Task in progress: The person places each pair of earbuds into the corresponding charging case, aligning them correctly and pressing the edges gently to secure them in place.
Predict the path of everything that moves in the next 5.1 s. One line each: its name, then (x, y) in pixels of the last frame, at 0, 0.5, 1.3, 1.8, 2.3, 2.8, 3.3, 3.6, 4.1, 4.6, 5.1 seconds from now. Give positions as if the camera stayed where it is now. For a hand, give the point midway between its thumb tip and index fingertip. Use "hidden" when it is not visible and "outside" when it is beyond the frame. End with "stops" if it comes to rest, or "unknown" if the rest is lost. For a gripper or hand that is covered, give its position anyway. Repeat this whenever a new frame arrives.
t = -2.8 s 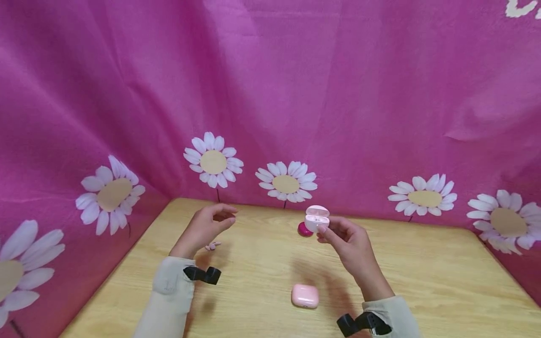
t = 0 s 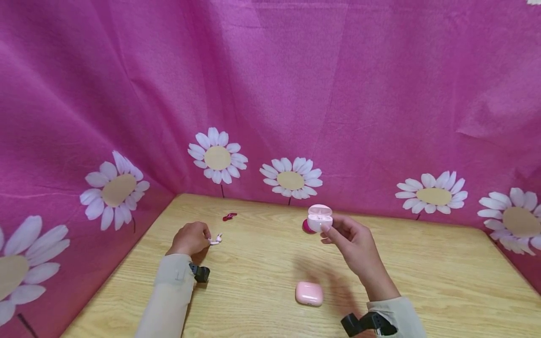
round pale pink charging case: (320, 219) (319, 219) (318, 220) (316, 221) (314, 222) (314, 222) (311, 223) (312, 224) stops
pale pink earbud: (212, 242) (213, 242) (223, 229) (236, 222) (267, 216) (293, 214) (298, 213) (303, 213) (307, 216) (309, 219) (311, 221)
left hand: (214, 239) (216, 240) (229, 226) (243, 219) (271, 214) (297, 211) (303, 209) (308, 211) (309, 214) (312, 218) (313, 220)
right hand: (324, 221) (323, 222) (322, 223) (320, 223) (318, 225) (318, 225) (315, 226) stops

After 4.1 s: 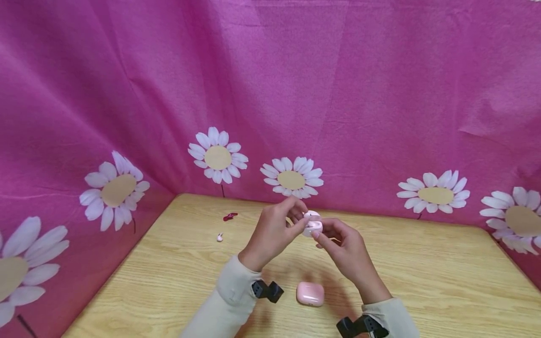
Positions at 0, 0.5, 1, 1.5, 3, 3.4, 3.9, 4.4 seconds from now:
pale pink earbud: (308, 216) (310, 219) (311, 221) (312, 222) (314, 223) (315, 222) (319, 219) (320, 219)

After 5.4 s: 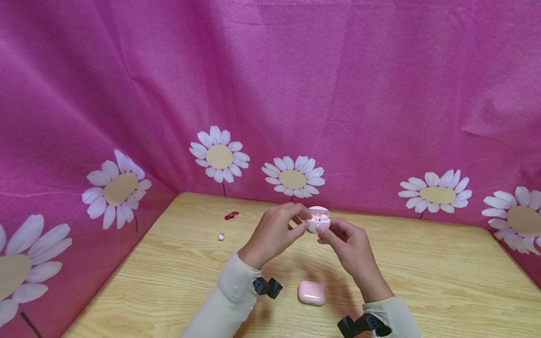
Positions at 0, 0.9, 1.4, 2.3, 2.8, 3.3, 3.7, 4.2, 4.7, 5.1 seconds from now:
left hand: (312, 220) (282, 211) (258, 207) (239, 216) (232, 222) (228, 229) stops

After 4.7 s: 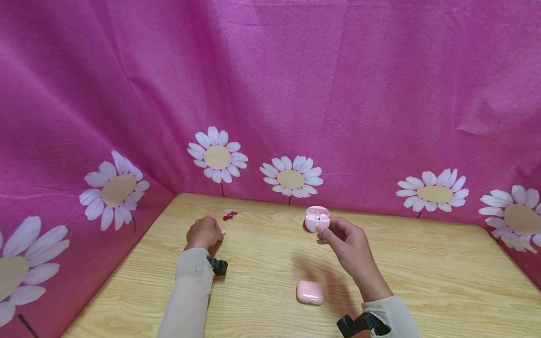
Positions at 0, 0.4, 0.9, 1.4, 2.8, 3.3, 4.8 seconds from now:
pale pink earbud: (222, 233) (223, 228) (225, 226) (224, 221) (255, 213) (266, 213) (288, 214)
left hand: (226, 233) (227, 231) (230, 226) (234, 222) (261, 212) (270, 211) (292, 212)

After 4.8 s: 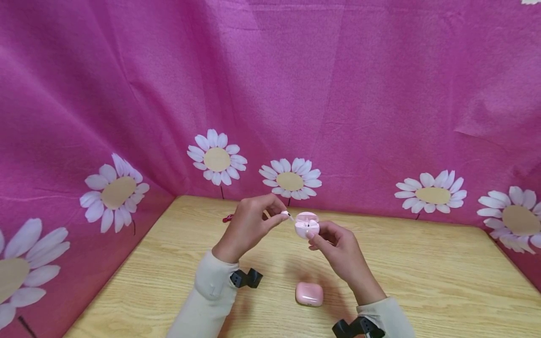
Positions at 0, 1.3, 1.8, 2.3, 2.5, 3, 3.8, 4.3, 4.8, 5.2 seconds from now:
pale pink earbud: (287, 215) (296, 221) (297, 222) (298, 223) (299, 223) (299, 224) (299, 224) (300, 225) (302, 223) (304, 220)
left hand: (290, 213) (299, 220) (300, 219) stops

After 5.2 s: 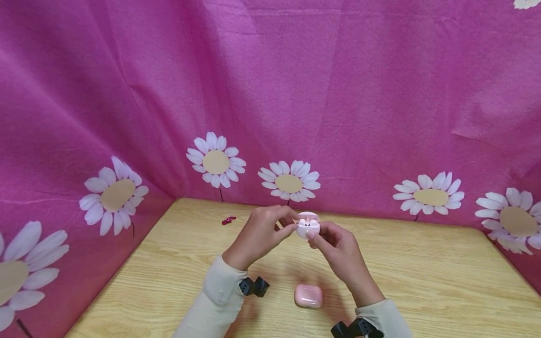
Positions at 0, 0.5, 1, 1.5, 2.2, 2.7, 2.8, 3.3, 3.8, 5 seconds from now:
right hand: (310, 230) (312, 228) (313, 228) (314, 227) (319, 217) stops

